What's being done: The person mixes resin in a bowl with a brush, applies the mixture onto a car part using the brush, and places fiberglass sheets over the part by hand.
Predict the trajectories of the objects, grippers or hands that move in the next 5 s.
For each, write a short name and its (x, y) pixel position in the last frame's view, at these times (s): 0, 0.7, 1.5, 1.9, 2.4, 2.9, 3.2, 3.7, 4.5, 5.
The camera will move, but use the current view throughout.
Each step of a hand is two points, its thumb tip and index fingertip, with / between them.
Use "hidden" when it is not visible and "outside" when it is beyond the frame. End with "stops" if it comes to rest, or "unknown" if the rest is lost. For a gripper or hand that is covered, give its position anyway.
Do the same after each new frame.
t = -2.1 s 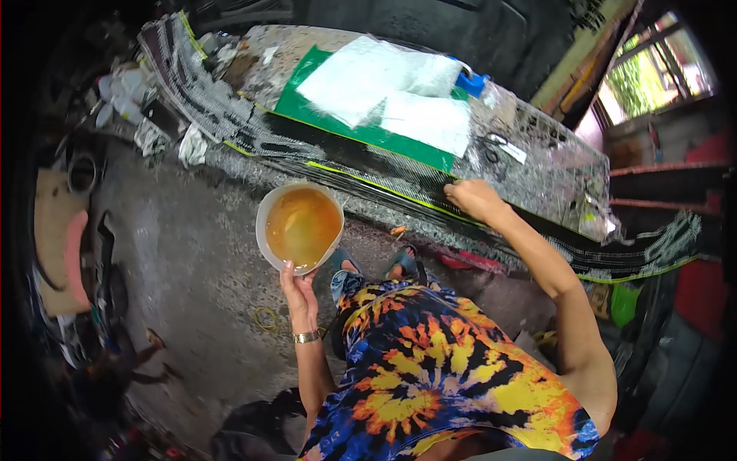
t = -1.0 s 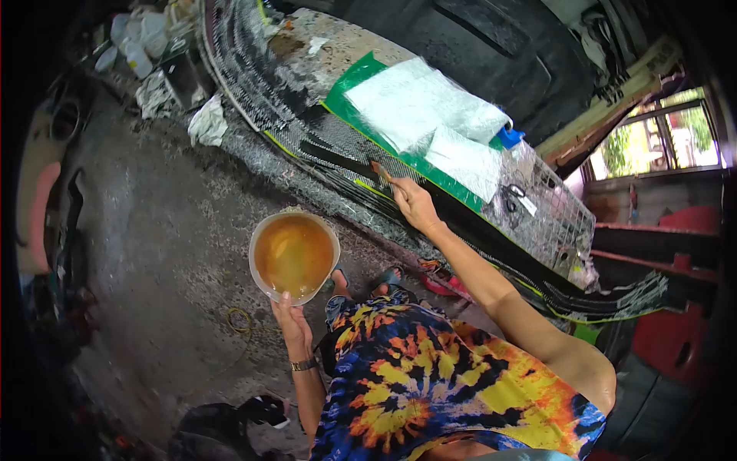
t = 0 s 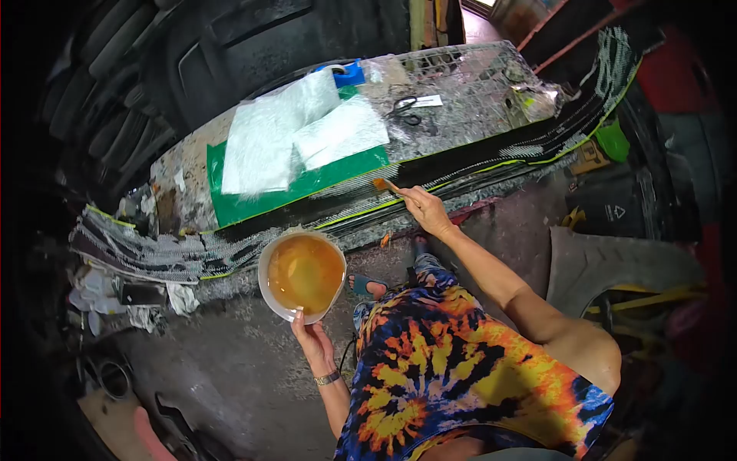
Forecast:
translucent plastic resin bowl: (302, 275) (383, 211) (385, 188) (377, 192) (373, 196) (368, 205) (361, 210) (365, 211) (411, 195) (433, 176)
wooden-handled paintbrush: (396, 191) (472, 157) (457, 168) (464, 174) (468, 165) (449, 168) (432, 187) (444, 183) (505, 156) (485, 162)
left hand: (297, 314)/(294, 299) (373, 245)/(368, 236) (379, 218)/(371, 213) (370, 222)/(359, 215) (367, 228)/(356, 220) (362, 236)/(351, 228) (357, 245)/(345, 236) (362, 244)/(352, 234) (404, 226)/(393, 218) (421, 204)/(411, 201)
right hand: (409, 200)/(404, 191) (491, 158)/(482, 151) (467, 168)/(460, 165) (476, 180)/(472, 174) (478, 170)/(474, 165) (449, 169)/(443, 162) (431, 189)/(428, 184) (450, 187)/(446, 182) (512, 159)/(508, 153) (488, 164)/(485, 160)

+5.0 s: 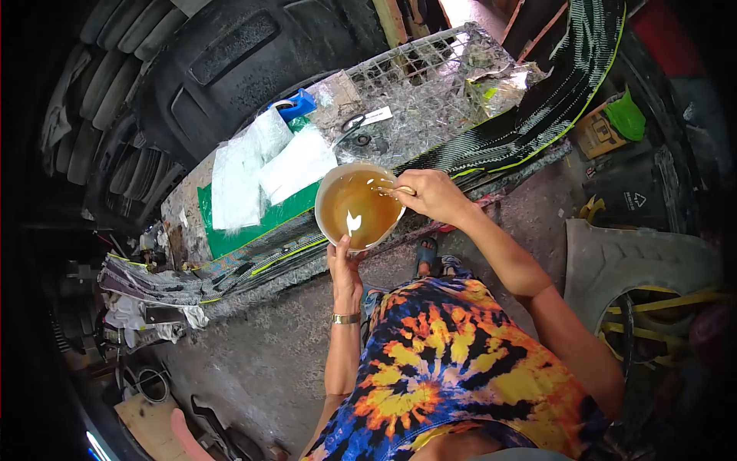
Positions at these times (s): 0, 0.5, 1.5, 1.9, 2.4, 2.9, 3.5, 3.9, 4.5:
translucent plastic resin bowl: (359, 206) (334, 220) (307, 238) (303, 245) (289, 262) (290, 258) (293, 261) (286, 270) (274, 314)
wooden-handled paintbrush: (396, 190) (412, 183) (402, 187) (455, 166) (385, 193) (454, 164) (429, 174) (457, 163) (350, 218)
left hand: (343, 237)/(343, 232) (321, 252)/(321, 246) (297, 274)/(300, 263) (292, 281)/(295, 270) (283, 298)/(286, 284) (282, 294)/(288, 280) (286, 298)/(291, 283) (283, 306)/(288, 292) (277, 348)/(279, 334)
right hand: (397, 192)/(397, 187) (425, 180)/(419, 178) (409, 192)/(407, 186) (464, 171)/(463, 162) (395, 196)/(393, 188) (466, 170)/(463, 163) (438, 176)/(436, 170) (463, 165)/(461, 158) (360, 223)/(351, 217)

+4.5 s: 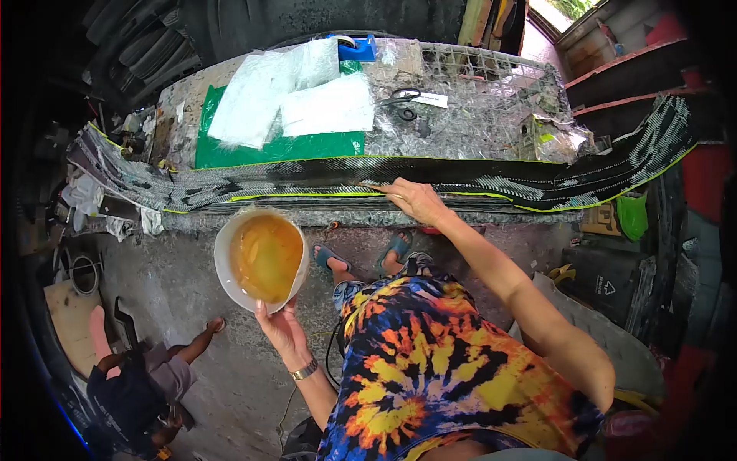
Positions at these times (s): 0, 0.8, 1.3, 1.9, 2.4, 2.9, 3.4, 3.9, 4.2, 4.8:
translucent plastic resin bowl: (261, 260) (265, 250) (264, 252) (249, 248) (255, 233) (255, 218) (214, 208) (173, 216) (168, 220) (167, 232)
wooden-handled paintbrush: (382, 188) (472, 188) (429, 185) (396, 190) (464, 190) (340, 179) (238, 174) (242, 189) (274, 186) (242, 190)
left hand: (257, 303)/(258, 284) (258, 293)/(261, 276) (257, 295)/(260, 277) (242, 288)/(246, 273) (242, 273)/(248, 260) (245, 254)/(250, 243) (208, 240)/(216, 237) (168, 245)/(178, 241) (164, 250)/(171, 243) (161, 264)/(172, 253)
right hand: (391, 198)/(384, 188) (484, 196)/(480, 188) (442, 193)/(434, 184) (406, 198)/(403, 189) (473, 199)/(472, 191) (362, 183)/(353, 174) (245, 161)/(243, 163) (249, 190)/(248, 184) (281, 188)/(280, 182) (250, 194)/(247, 186)

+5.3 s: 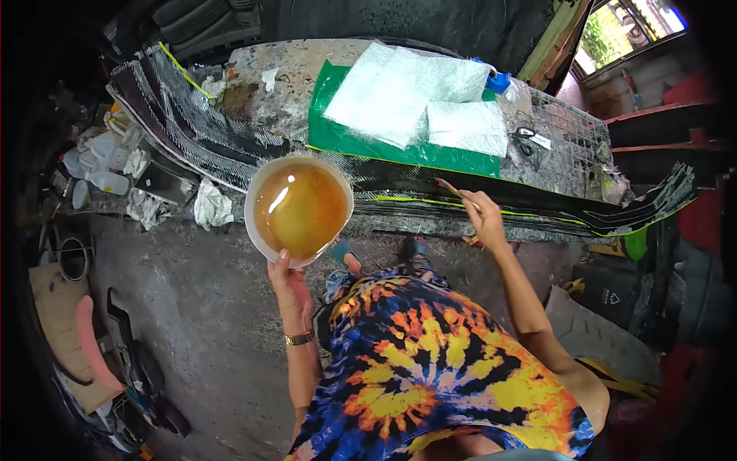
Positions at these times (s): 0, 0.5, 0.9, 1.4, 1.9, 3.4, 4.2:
translucent plastic resin bowl: (298, 212) (282, 211) (269, 213) (276, 201) (311, 197) (275, 244) (321, 220)
wooden-handled paintbrush: (457, 194) (406, 191) (373, 176) (437, 197) (480, 203) (379, 196) (483, 202)
left hand: (281, 252)/(276, 237) (262, 251)/(259, 234) (250, 252)/(250, 236) (255, 241)/(258, 225) (295, 241)/(288, 221) (263, 287)/(258, 273) (316, 272)/(303, 246)
right hand: (464, 202)/(463, 192) (411, 199)/(408, 194) (381, 187)/(376, 178) (446, 204)/(444, 197) (487, 211)/(484, 204) (379, 199)/(378, 194) (489, 211)/(485, 203)

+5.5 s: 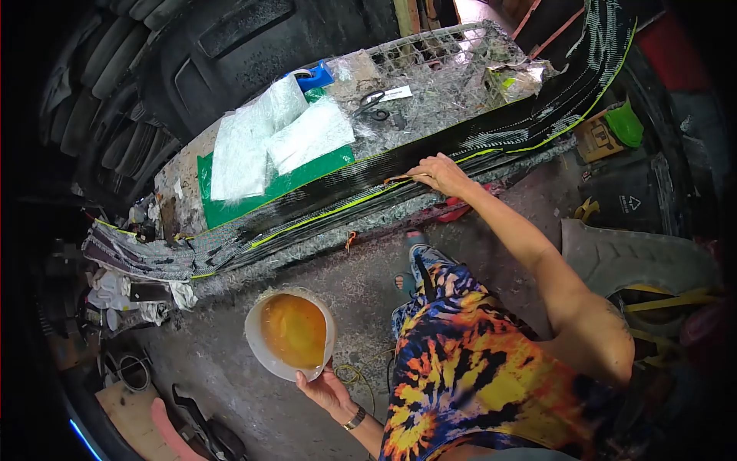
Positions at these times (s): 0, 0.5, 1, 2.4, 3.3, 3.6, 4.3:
translucent plastic resin bowl: (290, 334) (347, 328) (391, 302) (411, 282) (454, 211) (453, 189) (433, 135)
wooden-handled paintbrush: (405, 177) (440, 163) (468, 149) (468, 156) (490, 185) (505, 138) (500, 139)
left hand: (296, 375)/(291, 354) (361, 369)/(346, 350) (409, 341)/(388, 327) (424, 321)/(408, 309) (460, 246)/(443, 245) (456, 221)/(443, 223) (426, 167)/(417, 172)
right hand: (416, 180)/(412, 175) (450, 168)/(445, 163) (480, 155)/(473, 149) (480, 160)/(474, 154) (497, 187)/(492, 182) (519, 126)/(510, 130) (510, 144)/(506, 136)

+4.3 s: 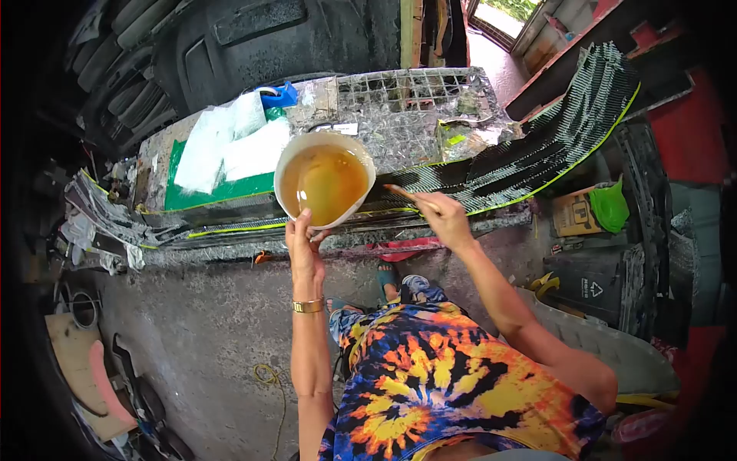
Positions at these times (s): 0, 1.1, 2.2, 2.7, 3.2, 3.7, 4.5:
translucent plastic resin bowl: (325, 181) (359, 129) (373, 151) (366, 151) stops
wooden-handled paintbrush: (411, 197) (382, 193) (427, 193) (389, 201) (423, 190) (420, 199) (366, 210)
left hand: (304, 211)/(306, 213) (333, 127)/(334, 130) (349, 151)/(351, 154) (304, 122)/(301, 119) (273, 326)/(277, 326) (331, 365)/(337, 370) (354, 366)/(359, 366)
right hand: (420, 204)/(420, 195) (390, 201)/(391, 192) (437, 202)/(437, 195) (404, 214)/(399, 201) (433, 194)/(430, 187) (430, 204)/(427, 196) (380, 213)/(370, 210)

